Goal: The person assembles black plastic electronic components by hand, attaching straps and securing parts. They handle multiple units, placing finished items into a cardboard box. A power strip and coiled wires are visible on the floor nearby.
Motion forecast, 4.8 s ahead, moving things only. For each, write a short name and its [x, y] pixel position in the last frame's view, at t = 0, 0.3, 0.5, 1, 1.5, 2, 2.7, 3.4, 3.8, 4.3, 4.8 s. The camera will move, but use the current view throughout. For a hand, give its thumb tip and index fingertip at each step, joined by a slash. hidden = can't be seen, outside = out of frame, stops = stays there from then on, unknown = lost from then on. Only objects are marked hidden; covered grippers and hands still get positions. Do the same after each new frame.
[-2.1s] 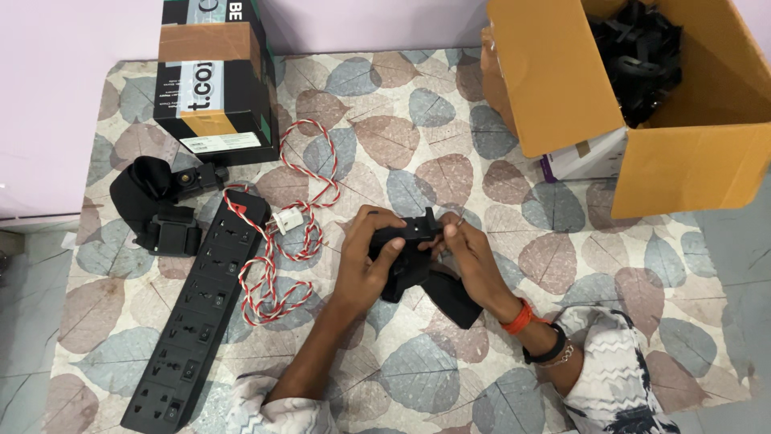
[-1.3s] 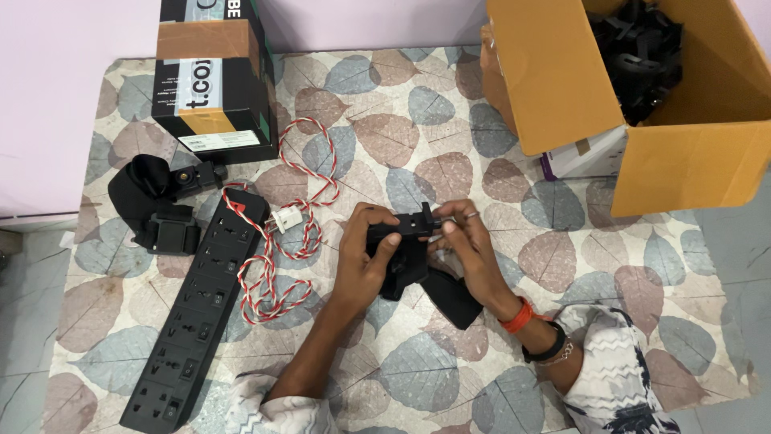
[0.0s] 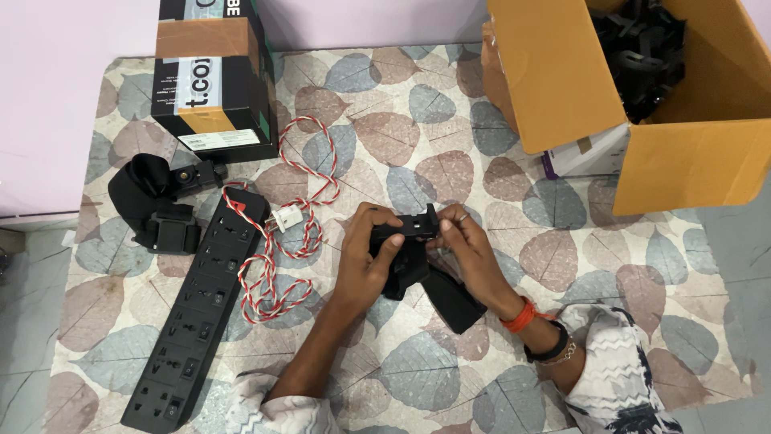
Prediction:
right hand: [442, 223]/[431, 224] [442, 221]/[430, 223] [446, 229]/[436, 218] [441, 238]/[446, 214] [444, 222]/[430, 220] [448, 225]/[436, 219] [444, 223]/[428, 222] [447, 237]/[447, 214] [450, 226]/[442, 215] [444, 238]/[449, 216] [448, 223]/[432, 218]

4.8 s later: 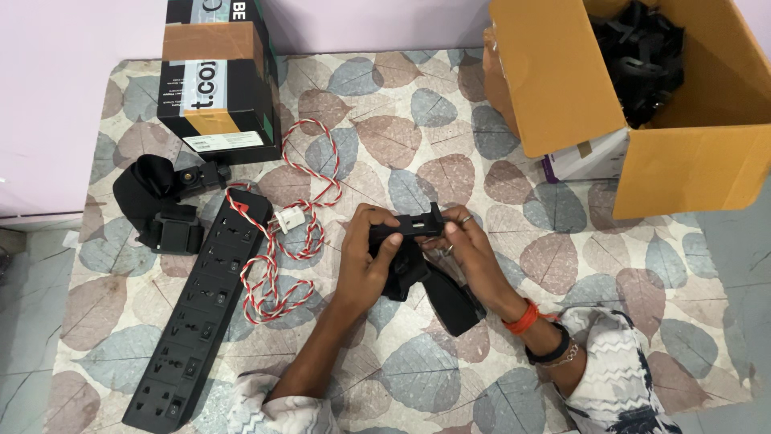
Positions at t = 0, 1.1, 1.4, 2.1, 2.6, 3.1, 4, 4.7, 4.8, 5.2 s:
black phone mount with head strap: [410, 253] [401, 249] [398, 248] [379, 245] [388, 237] [426, 257] [411, 240] [414, 238] stops
left hand: [400, 233]/[392, 224] [396, 232]/[382, 213] [383, 228]/[377, 215] [347, 205]/[339, 197] [367, 211]/[361, 201] [414, 246]/[411, 239] [389, 220]/[396, 201] [396, 225]/[399, 214] [400, 227]/[402, 218] [406, 228]/[408, 212]
right hand: [449, 224]/[433, 220] [397, 301]/[411, 219] [395, 308]/[409, 219] [428, 302]/[391, 245] [491, 296]/[446, 252] [474, 218]/[466, 212] [460, 221]/[436, 212] [451, 229]/[458, 217] [454, 228]/[463, 217] [463, 229]/[480, 215]

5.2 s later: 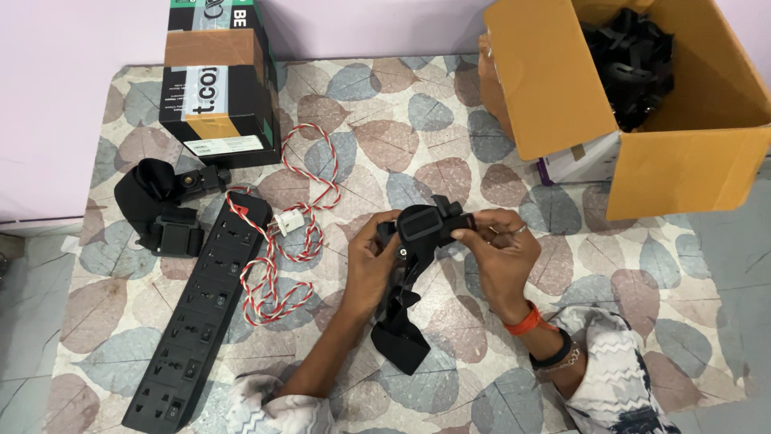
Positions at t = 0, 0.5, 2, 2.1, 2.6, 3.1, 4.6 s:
black phone mount with head strap: [417, 241] [423, 243] [432, 248] [433, 248] [430, 245] [431, 242] [372, 230]
left hand: [405, 232]/[406, 216] [403, 234]/[415, 204] [401, 264]/[419, 208] [402, 264]/[418, 207] [394, 251]/[416, 200] [406, 244]/[414, 205] [354, 210]/[351, 195]
right hand: [461, 233]/[477, 219] [456, 228]/[474, 212] [459, 222]/[469, 222] [459, 224]/[468, 223] [460, 223]/[469, 226] [456, 224]/[468, 223] [464, 246]/[451, 217]

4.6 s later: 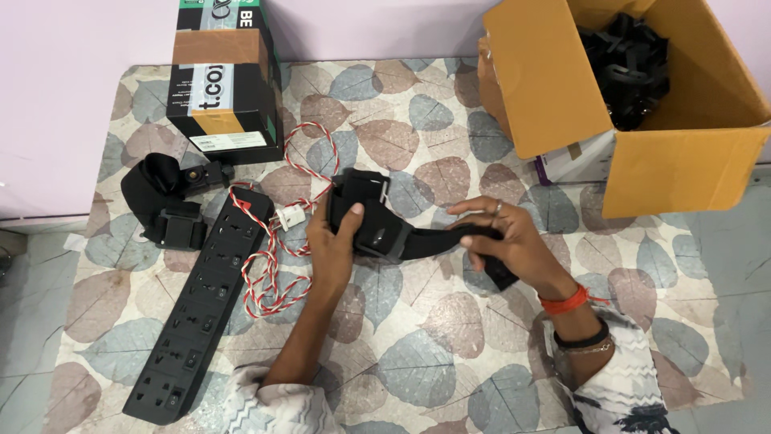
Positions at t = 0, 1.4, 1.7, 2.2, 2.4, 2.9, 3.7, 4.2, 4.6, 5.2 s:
black phone mount with head strap: [376, 225] [398, 266] [410, 239] [427, 206] [429, 208] [429, 219] [415, 218] [430, 204] [406, 225] [407, 237]
left hand: [359, 206]/[355, 192] [396, 236]/[432, 273] [372, 218]/[435, 247] [400, 230]/[393, 213] [381, 222]/[401, 217] [378, 219]/[400, 223] [372, 218]/[398, 226] [421, 242]/[387, 198] [416, 242]/[371, 194] [427, 253]/[382, 201]
right hand: [466, 241]/[453, 213] [430, 273]/[417, 236] [440, 248]/[441, 225] [457, 225]/[454, 212] [462, 226]/[454, 213] [450, 233]/[458, 230] [449, 233]/[455, 228] [457, 226]/[469, 204] [429, 256]/[440, 240] [464, 231]/[468, 216]

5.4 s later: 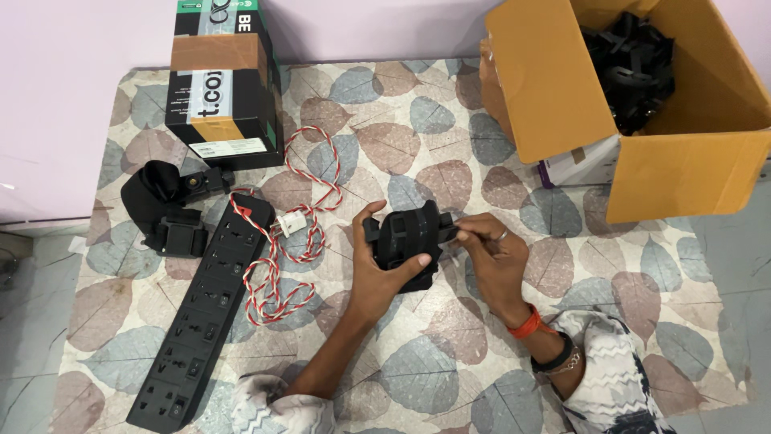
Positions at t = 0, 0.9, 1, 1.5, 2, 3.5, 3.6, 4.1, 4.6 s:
black phone mount with head strap: [407, 241] [412, 246] [413, 246] [416, 247] [420, 247] [445, 201] [464, 189] [658, 60] outside
left hand: [428, 259]/[384, 204] [426, 261]/[393, 207] [430, 264]/[393, 209] [431, 265]/[396, 210] [435, 267]/[400, 209] [440, 227]/[410, 185] [458, 213]/[435, 176] [655, 68]/[620, 16] outside
right hand: [460, 233]/[459, 226] [459, 233]/[451, 230] [459, 231]/[449, 234] [464, 225]/[454, 237] [463, 220]/[453, 236] [470, 216]/[479, 176] [492, 201]/[503, 161] [695, 76]/[709, 33] outside

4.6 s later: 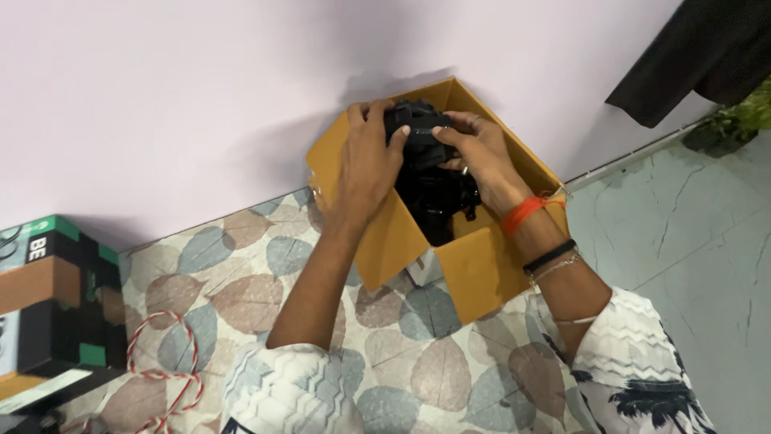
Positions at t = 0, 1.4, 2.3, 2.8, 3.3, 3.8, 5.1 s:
black phone mount with head strap: [420, 134] [402, 160] hidden hidden hidden hidden hidden
black phone mount with head strap: outside outside outside outside outside [276, 362] [286, 368]
left hand: [404, 130]/[389, 104] [405, 184]/[404, 171] [180, 430]/[162, 401] outside outside outside/[181, 423] outside/[207, 404]
right hand: [439, 129]/[444, 117] [418, 188]/[421, 173] [235, 427]/[228, 415] outside outside [301, 390]/[282, 359] outside

